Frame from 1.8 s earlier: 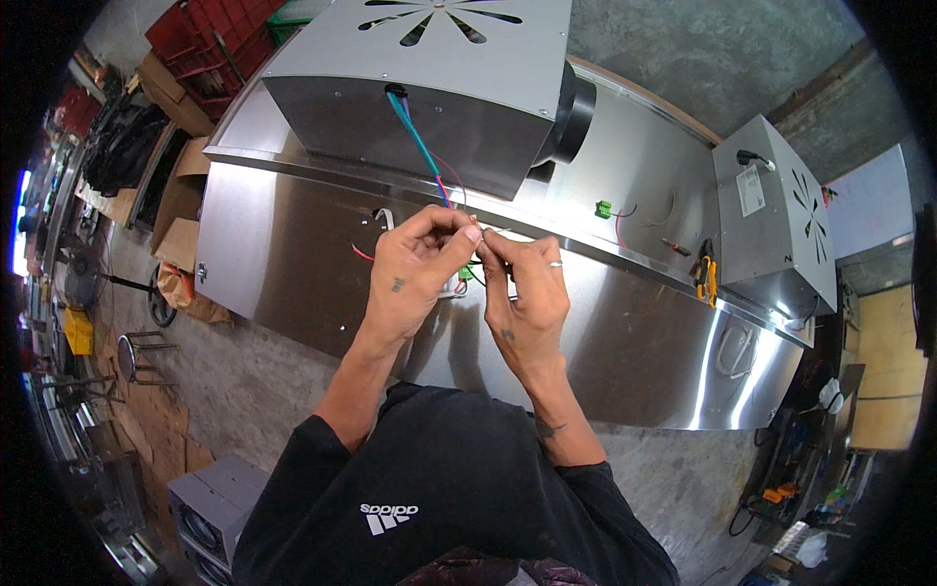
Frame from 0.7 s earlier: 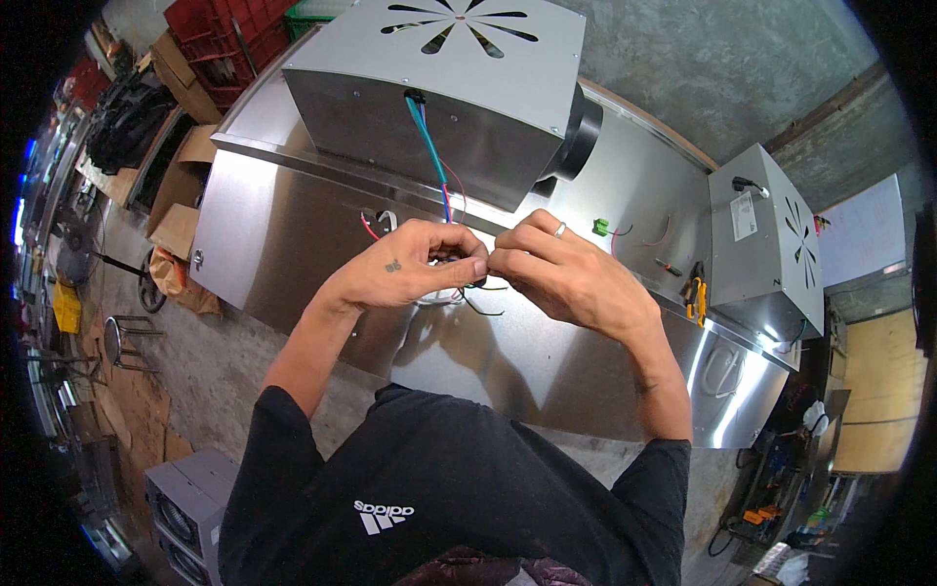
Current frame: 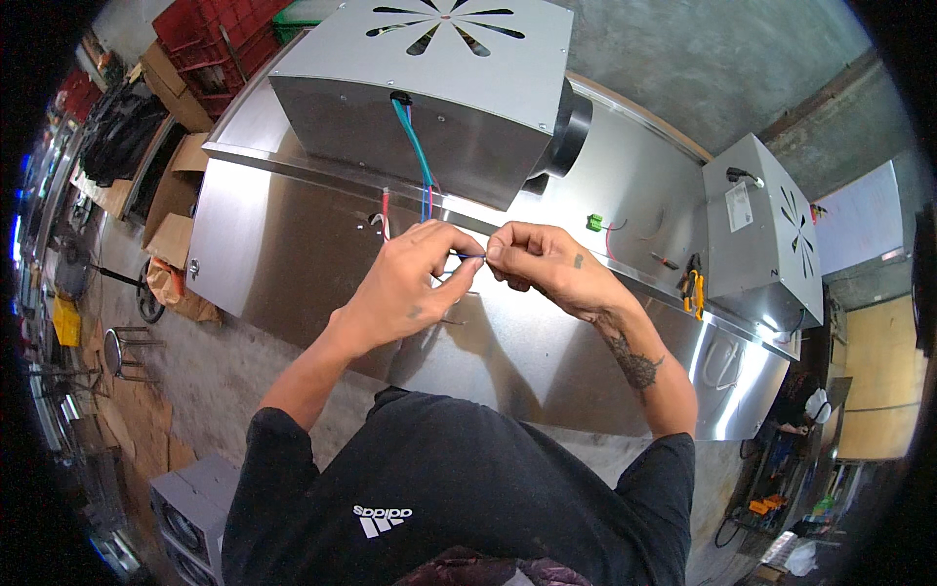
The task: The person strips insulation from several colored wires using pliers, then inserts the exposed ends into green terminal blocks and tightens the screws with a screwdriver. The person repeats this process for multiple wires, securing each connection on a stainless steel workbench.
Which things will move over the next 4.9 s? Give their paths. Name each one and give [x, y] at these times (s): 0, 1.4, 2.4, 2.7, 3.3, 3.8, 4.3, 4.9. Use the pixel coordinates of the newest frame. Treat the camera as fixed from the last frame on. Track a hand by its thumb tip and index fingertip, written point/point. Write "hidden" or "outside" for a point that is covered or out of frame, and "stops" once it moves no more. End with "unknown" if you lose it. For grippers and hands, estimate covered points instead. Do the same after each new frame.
left hand: [481, 266]/[475, 248] [471, 254]/[467, 244] [485, 265]/[481, 244] [472, 251]/[468, 242] [470, 245]/[466, 237] [471, 251]/[471, 243] [482, 255]/[473, 246] [481, 255]/[475, 245]
right hand: [490, 252]/[491, 267] [498, 250]/[506, 219] [500, 248]/[498, 265] [511, 244]/[509, 222] [514, 232]/[501, 215] [497, 253]/[488, 244] [500, 255]/[500, 239] [500, 252]/[494, 226]

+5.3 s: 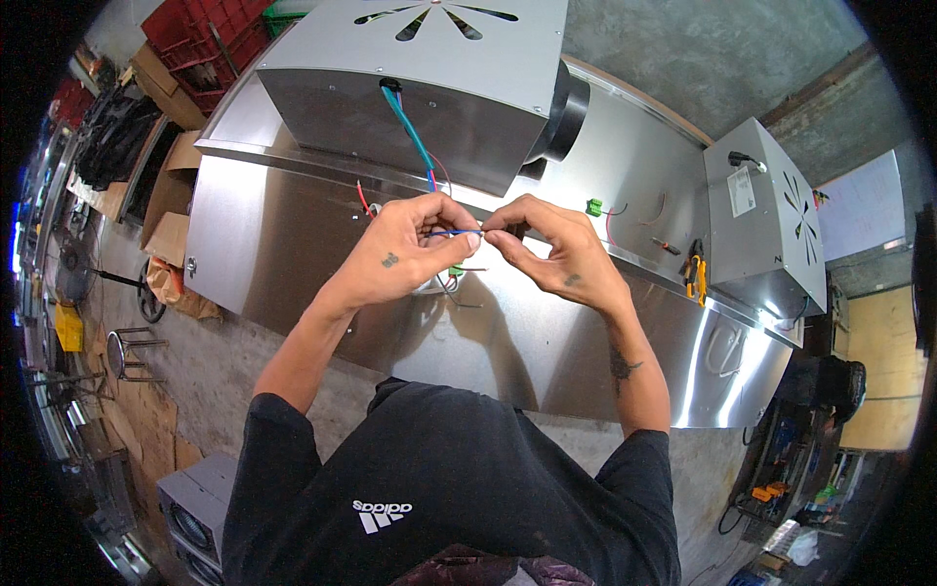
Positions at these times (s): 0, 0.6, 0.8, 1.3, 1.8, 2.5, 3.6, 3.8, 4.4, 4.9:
bundle of blue, teal and red wires: [432, 179] [426, 180] [424, 181] [426, 198] [420, 188] stops
green terminal block: [455, 271] [455, 271] [455, 271] [455, 271] [455, 271] [461, 252] [454, 266] stops
left hand: [474, 242]/[470, 234] [484, 245]/[477, 221] [479, 254]/[483, 235] [443, 272]/[443, 255] [449, 254]/[453, 235] [423, 260]/[423, 244] [429, 266]/[437, 253] [425, 265]/[433, 252] [418, 272]/[434, 252] [429, 264]/[430, 247]
right hand: [491, 244]/[487, 227] [497, 243]/[498, 227] [497, 248]/[504, 237] [473, 284]/[471, 268] [473, 248]/[473, 243] [450, 269]/[467, 248] [452, 280]/[457, 254] stops

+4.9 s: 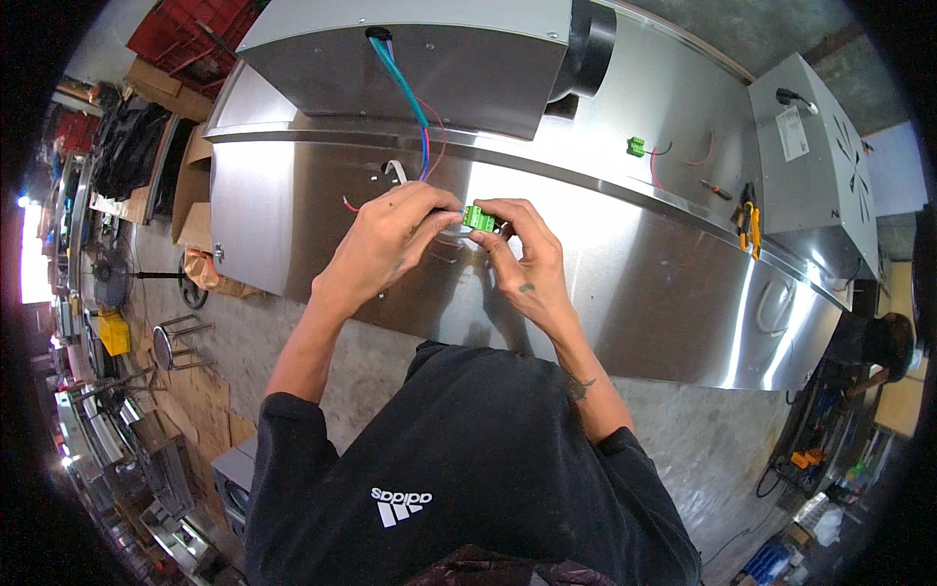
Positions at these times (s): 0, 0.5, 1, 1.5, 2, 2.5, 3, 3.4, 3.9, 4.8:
right hand: [478, 234]/[480, 207] [481, 235]/[480, 207] [479, 235]/[477, 210] [484, 239]/[479, 210] [486, 233]/[483, 205] [483, 233]/[482, 206] [486, 235]/[485, 208] [484, 234]/[483, 206] [486, 234]/[487, 198] [717, 201]/[727, 188]

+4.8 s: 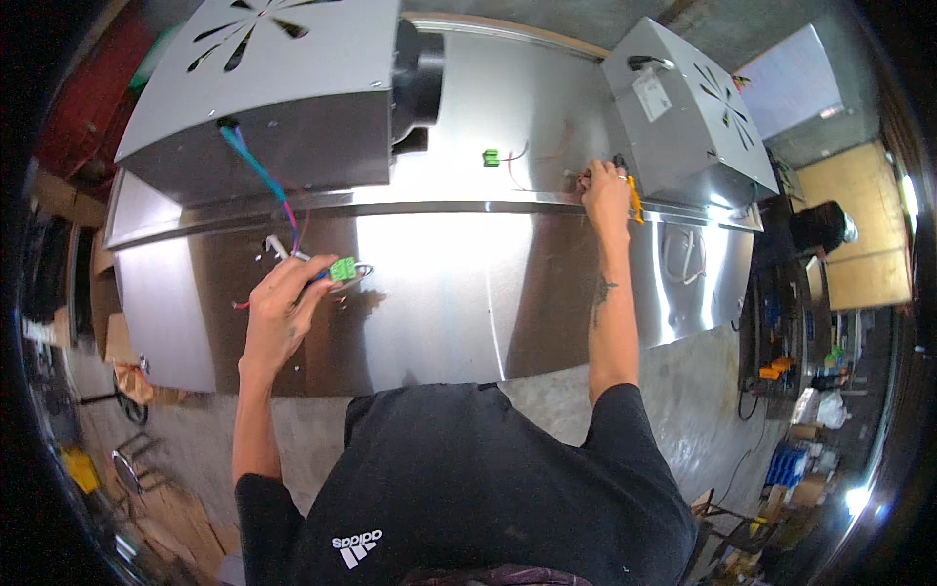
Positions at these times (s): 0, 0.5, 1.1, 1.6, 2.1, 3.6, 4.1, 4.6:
green terminal block: [343, 270] [355, 264] [355, 265] [356, 265] [357, 266] [362, 266] stops
small screwdriver: [583, 180] [477, 201] [375, 245] [364, 247] [353, 254] [368, 262] hidden hidden
left hand: [329, 284]/[329, 259] [340, 281]/[340, 256] [343, 282]/[341, 257] [344, 282]/[342, 257] [349, 279]/[346, 256] [351, 282]/[348, 259] stops
right hand: [589, 184]/[595, 169] [479, 201]/[475, 194] [375, 253]/[385, 219] [377, 254]/[372, 212] [375, 258]/[359, 229] [393, 268]/[394, 252] [401, 268]/[392, 252] [390, 269]/[396, 252]

